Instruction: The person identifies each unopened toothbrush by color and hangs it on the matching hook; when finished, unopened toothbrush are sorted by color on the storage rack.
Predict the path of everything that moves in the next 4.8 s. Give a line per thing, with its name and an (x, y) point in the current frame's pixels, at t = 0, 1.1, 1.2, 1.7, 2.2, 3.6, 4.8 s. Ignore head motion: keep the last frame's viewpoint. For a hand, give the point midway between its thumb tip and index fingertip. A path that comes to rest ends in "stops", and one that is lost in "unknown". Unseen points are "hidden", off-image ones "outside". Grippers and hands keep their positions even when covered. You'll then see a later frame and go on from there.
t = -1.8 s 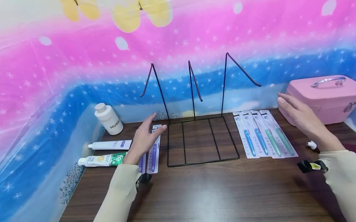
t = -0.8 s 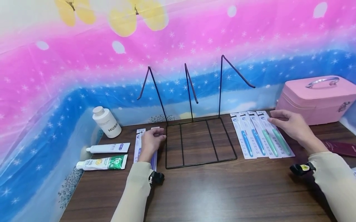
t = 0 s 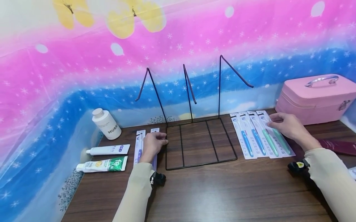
packaged green toothbrush: (276, 133) (276, 133) (276, 133) (281, 128) (277, 118) (257, 117) (249, 115)
right hand: (260, 120) (260, 118) (261, 119) (262, 113) (266, 100) (256, 103) (247, 102)

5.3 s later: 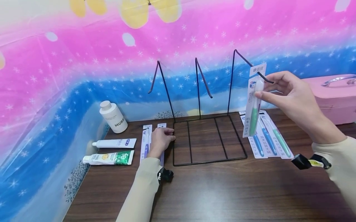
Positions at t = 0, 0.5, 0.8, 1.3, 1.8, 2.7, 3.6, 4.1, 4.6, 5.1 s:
packaged green toothbrush: (255, 102) (244, 91) (239, 87) stops
packaged green toothbrush: (276, 134) (276, 134) (276, 134) (276, 134) (276, 134) (276, 134) (281, 132) (282, 132) (286, 125) (283, 110)
right hand: (254, 89) (244, 78) (240, 75) (239, 74) (245, 77) (266, 107) (261, 118) (263, 117) (267, 106) (270, 93)

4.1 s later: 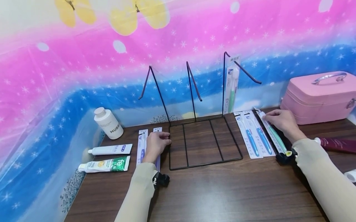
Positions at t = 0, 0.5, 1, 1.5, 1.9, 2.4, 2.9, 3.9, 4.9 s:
packaged green toothbrush: (272, 131) (274, 124) (266, 110) (271, 101) (268, 112) (259, 116) (252, 110) (238, 96) (239, 93)
right hand: (257, 117) (260, 106) (261, 93) (269, 86) (265, 97) (255, 103) (248, 97) (236, 84) (236, 83)

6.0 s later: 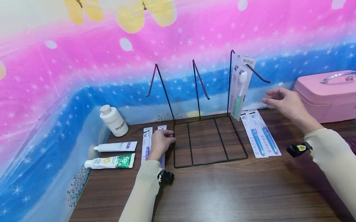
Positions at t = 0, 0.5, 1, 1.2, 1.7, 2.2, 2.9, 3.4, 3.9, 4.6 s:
packaged blue toothbrush: (265, 133) (265, 133) (265, 132) (265, 132) (267, 132) (272, 125) (275, 108) (279, 99) (283, 99) (236, 122)
right hand: (256, 97) (256, 108) (252, 115) (251, 115) (253, 116) (259, 107) (269, 93) (277, 86) (285, 85) (235, 108)

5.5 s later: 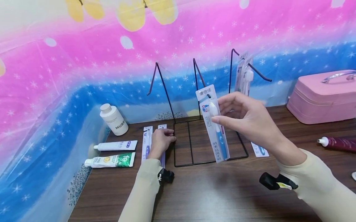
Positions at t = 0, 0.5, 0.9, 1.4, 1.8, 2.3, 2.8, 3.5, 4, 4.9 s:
packaged blue toothbrush: (214, 125) (209, 118) (207, 109) (203, 102) (202, 98) (201, 96) stops
right hand: (211, 113) (206, 106) (203, 98) (200, 91) (199, 87) (197, 85) (198, 85) (222, 100) (252, 106) (246, 112)

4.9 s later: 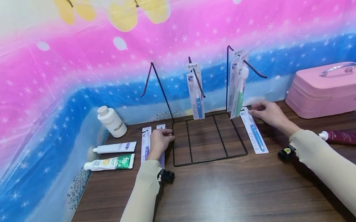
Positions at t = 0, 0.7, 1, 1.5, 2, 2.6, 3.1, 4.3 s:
packaged blue toothbrush: (254, 129) (253, 130) (253, 130) (260, 129) (263, 121) (272, 106) (279, 96) (214, 124)
right hand: (244, 109) (241, 114) (240, 114) (244, 112) (250, 101) (265, 87) (281, 76) (210, 110)

